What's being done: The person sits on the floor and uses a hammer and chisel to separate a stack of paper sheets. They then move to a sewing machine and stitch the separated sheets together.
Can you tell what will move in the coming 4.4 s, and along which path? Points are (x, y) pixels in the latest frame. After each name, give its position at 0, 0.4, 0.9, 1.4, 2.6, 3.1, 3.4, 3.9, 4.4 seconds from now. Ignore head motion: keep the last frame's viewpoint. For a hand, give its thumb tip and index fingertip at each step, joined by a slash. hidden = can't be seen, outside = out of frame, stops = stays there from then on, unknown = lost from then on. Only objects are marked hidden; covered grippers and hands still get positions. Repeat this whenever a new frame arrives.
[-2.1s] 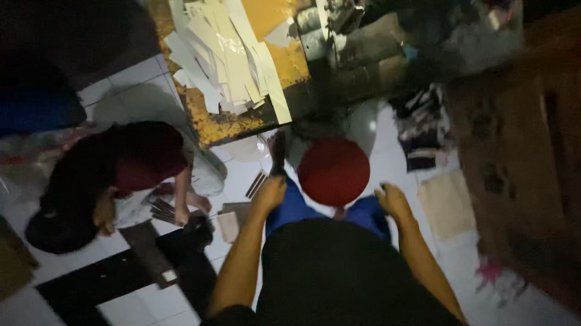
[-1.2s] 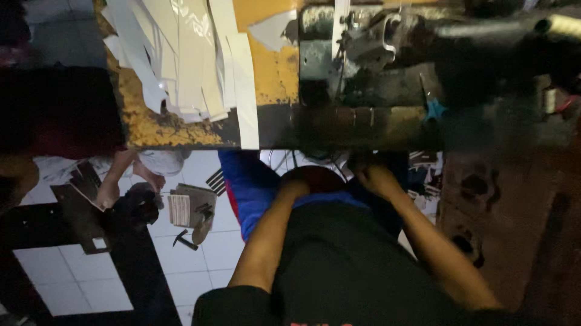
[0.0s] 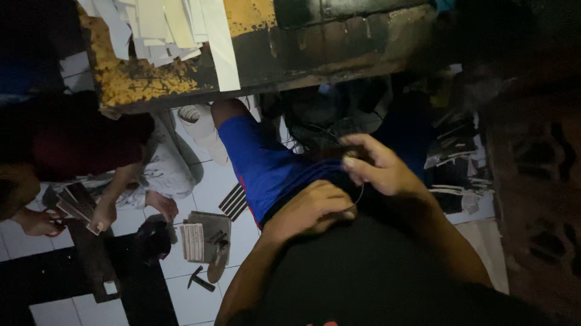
thin black cord: (360, 192) (411, 114) (446, 104) (475, 132) (373, 160) (337, 144) (330, 161) (364, 139) (361, 127)
left hand: (349, 218)/(350, 214) (243, 205)/(253, 200) (333, 176)/(343, 141) (413, 138)/(432, 126) (353, 136)/(362, 122) (349, 171)/(353, 170) (330, 194)/(329, 175) (332, 223)/(323, 204) (358, 242)/(359, 233)
right hand: (349, 161)/(347, 139) (448, 139)/(446, 127) outside/(568, 188) (510, 194)/(455, 203) (418, 194)/(418, 228) (364, 253)/(359, 217) (399, 170)/(391, 172) (417, 203)/(366, 213) (423, 169)/(443, 136)

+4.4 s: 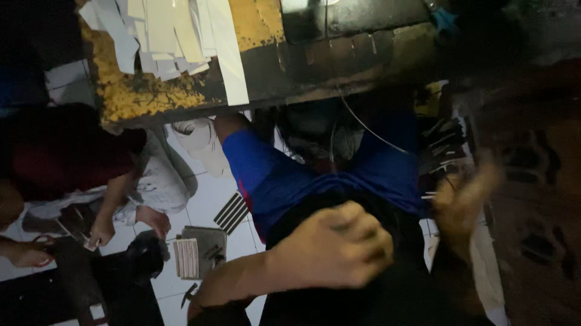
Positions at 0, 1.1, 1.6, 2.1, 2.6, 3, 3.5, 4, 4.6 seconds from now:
white material strip: (229, 48) (229, 48) (229, 48) (229, 48) (229, 48) (229, 48) (229, 48) (229, 48) (227, 32)
thin black cord: (377, 136) (363, 138) (229, 164) (219, 164) (205, 149) (319, 186) (332, 168) (341, 108) (344, 72)
left hand: (379, 253)/(381, 244) (351, 174)/(352, 141) (256, 199)/(237, 202) (250, 206)/(239, 208) (264, 208)/(256, 200) (384, 223)/(377, 217) (342, 169)/(336, 154) (355, 138)/(354, 130) (251, 68)/(218, 49)
right hand: (438, 178)/(457, 145) (398, 170)/(362, 170) (431, 137)/(423, 140) (503, 147)/(494, 144) (454, 159)/(446, 159) (368, 152)/(347, 142) (368, 172)/(357, 158) (342, 135)/(344, 128) (393, 133)/(392, 125)

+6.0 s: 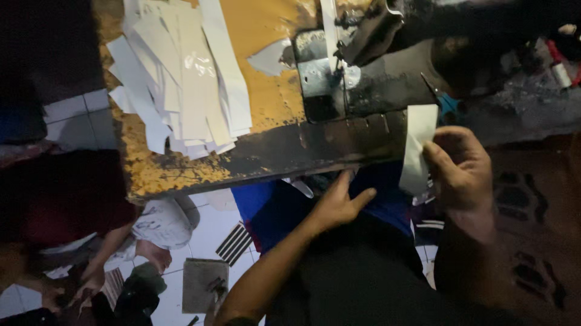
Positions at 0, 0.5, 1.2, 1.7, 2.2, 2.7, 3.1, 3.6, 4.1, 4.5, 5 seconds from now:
white material strip: (418, 148) (365, 136) (348, 118) (348, 109) (347, 116) (343, 111) stops
thin black cord: (350, 145) (361, 153) (344, 148) (349, 117) (350, 145) (346, 121) (345, 109) hidden hidden hidden hidden
left hand: (373, 191)/(354, 165) (378, 203)/(379, 190) (338, 100)/(342, 85) (341, 101)/(341, 84) (343, 99)/(342, 84) (338, 91)/(339, 80) (339, 90)/(341, 76) (334, 94)/(347, 76) (334, 90)/(347, 73) (335, 93)/(346, 75) (339, 90)/(346, 72)
right hand: (429, 143)/(431, 134) (368, 117)/(374, 114) (343, 108)/(361, 102) (350, 118)/(362, 98) (348, 101)/(358, 95) (346, 97)/(352, 88) (352, 105)/(350, 88) (349, 104)/(351, 87) stops

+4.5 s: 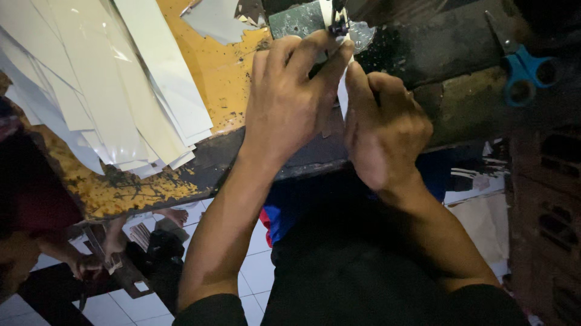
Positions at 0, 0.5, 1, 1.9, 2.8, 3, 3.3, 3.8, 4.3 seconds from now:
thin black cord: hidden hidden hidden (356, 155) (354, 137) (354, 135) stops
left hand: (330, 76)/(346, 47) (335, 71)/(346, 41) (336, 70)/(347, 37) (333, 75)/(338, 55) (343, 102)/(346, 84) (345, 96)/(347, 83) (347, 93)/(346, 79) (346, 90)/(347, 78) (342, 90)/(343, 75)
right hand: (353, 95)/(356, 68) (352, 86)/(352, 65) (352, 86)/(351, 60) (352, 82)/(354, 59) (349, 68)/(352, 53) stops

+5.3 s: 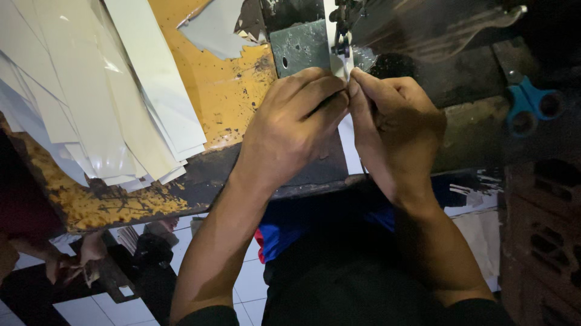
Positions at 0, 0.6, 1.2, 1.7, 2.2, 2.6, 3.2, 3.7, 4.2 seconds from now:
white material strip: (348, 105) (348, 96) (348, 88) (344, 74) (342, 65) (339, 59) (338, 53) (337, 56) (334, 47)
right hand: (352, 87)/(357, 73) (353, 88)/(357, 73) (351, 87)/(356, 71) (353, 87)/(357, 72) (352, 84)/(357, 69) (353, 85)/(358, 70) (353, 86)/(358, 69) (357, 82)/(358, 70) (356, 86)/(358, 86)

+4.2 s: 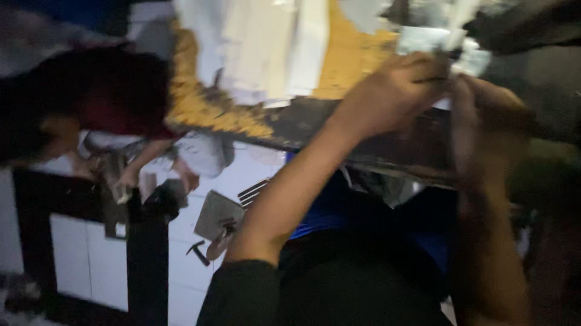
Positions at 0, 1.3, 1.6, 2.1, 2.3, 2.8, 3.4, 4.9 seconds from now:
white material strip: (454, 50) (416, 36) (463, 56) (461, 52) (461, 50) (458, 52) (457, 50) (458, 38)
left hand: (432, 99)/(443, 88) (447, 90)/(458, 78) (439, 96)/(450, 76) (433, 107)/(448, 93) (441, 103)/(454, 91) (441, 97)/(453, 83) (440, 97)/(454, 79) (448, 91)/(455, 74)

